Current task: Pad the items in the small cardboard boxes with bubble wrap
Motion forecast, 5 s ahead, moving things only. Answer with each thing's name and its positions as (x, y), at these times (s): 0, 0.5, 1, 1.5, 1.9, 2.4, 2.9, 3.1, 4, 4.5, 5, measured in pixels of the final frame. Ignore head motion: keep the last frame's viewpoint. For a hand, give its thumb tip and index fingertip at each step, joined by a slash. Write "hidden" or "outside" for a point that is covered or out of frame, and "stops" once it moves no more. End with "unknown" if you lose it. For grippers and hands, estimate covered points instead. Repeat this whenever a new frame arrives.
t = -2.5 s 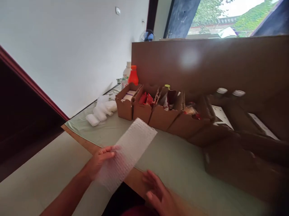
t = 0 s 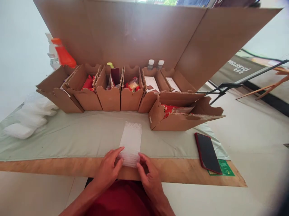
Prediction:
clear bubble wrap sheet: (131, 145) (130, 143) (129, 143) (128, 144) (128, 152) (127, 154) (129, 161) (131, 161) (192, 144) (214, 107) (177, 114)
cardboard box with red snack packets: (183, 113) (183, 113) (183, 113) (183, 113) (183, 113) (183, 113) (183, 113) (183, 113) (183, 113) (190, 118) (191, 121)
left hand: (120, 159)/(124, 149) (121, 162)/(125, 152) (121, 156)/(125, 150) (120, 153)/(123, 145) (120, 153)/(122, 145) (125, 160)/(126, 153) (130, 162)/(130, 158) (131, 162)/(132, 158) (149, 135)/(156, 118) (168, 124)/(178, 123) (166, 127)/(178, 125)
right hand: (141, 165)/(139, 156) (137, 162)/(131, 160) (137, 160)/(132, 157) (136, 159)/(130, 154) (135, 161)/(131, 155) (134, 160)/(131, 156) (135, 169)/(132, 156) (136, 169)/(132, 161) (204, 148)/(198, 145) (226, 110)/(223, 107) (181, 113)/(182, 114)

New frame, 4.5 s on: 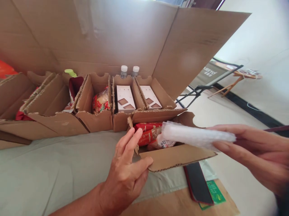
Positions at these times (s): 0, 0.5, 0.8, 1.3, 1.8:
clear bubble wrap sheet: (196, 136) (152, 143) (149, 144) (145, 145) (145, 145)
cardboard box with red snack packets: (169, 143) (171, 149) (169, 146) (167, 135) (160, 135)
left hand: (140, 160)/(153, 161) (138, 165)/(153, 164) (138, 163)/(153, 163) (127, 161)/(125, 141) (143, 160)/(133, 138)
right hand: (212, 141)/(207, 132) (158, 136)/(159, 139) (146, 137)/(145, 142) (221, 144)/(211, 138) (173, 149)/(174, 141)

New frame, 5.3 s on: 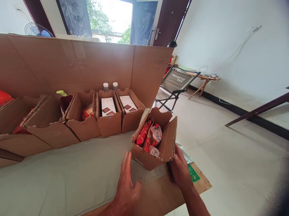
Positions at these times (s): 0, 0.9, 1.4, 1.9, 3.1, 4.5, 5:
cardboard box with red snack packets: (155, 139) (156, 114) (151, 109) (148, 105) stops
cardboard box with white carton: (130, 110) (130, 110) (130, 110) (130, 110) (102, 170) (82, 169) (82, 161)
left hand: (137, 179)/(129, 153) (138, 180)/(144, 161) (125, 185)/(134, 173) (126, 183)/(133, 174) unknown
right hand: (173, 151)/(169, 139) (159, 128)/(158, 121) (154, 121)/(152, 115) (164, 115)/(166, 109) (105, 215)/outside (121, 111)/(116, 115) unknown

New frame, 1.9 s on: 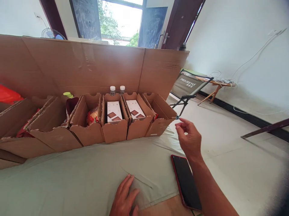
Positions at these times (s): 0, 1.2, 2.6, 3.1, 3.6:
cardboard box with white carton: (137, 116) (104, 205) (81, 186) (81, 176) (82, 166)
right hand: (176, 125)/(177, 119) outside (127, 117)/(122, 121) unknown

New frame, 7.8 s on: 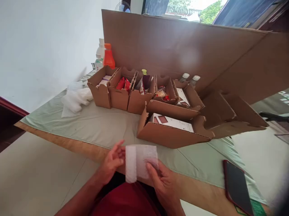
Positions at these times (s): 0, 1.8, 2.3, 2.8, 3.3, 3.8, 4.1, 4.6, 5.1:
short bubble wrap piece: (141, 162) (58, 119) stops
long bubble wrap strip: (71, 104) (71, 104) (83, 117) (101, 138) (126, 160) (130, 165) (134, 161) (129, 153) (120, 144)
left hand: (123, 157)/(124, 140) (57, 106)/(48, 101) unknown

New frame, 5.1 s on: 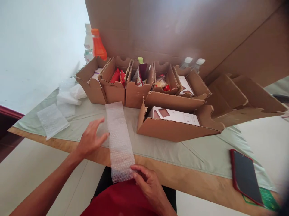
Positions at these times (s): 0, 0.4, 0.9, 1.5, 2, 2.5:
long bubble wrap strip: (120, 142) (117, 137) (117, 134) (118, 135) (118, 135) (121, 141)
left hand: (110, 135)/(108, 121) (114, 166)/(118, 156) (114, 165)/(116, 151) (111, 157)/(115, 149) (109, 152)/(113, 144) (112, 152)/(114, 143)
right hand: (132, 172)/(128, 169) (138, 174)/(135, 164) (127, 163)/(118, 162) (124, 161)/(118, 158) (125, 158)/(120, 153) (125, 159)/(121, 153)

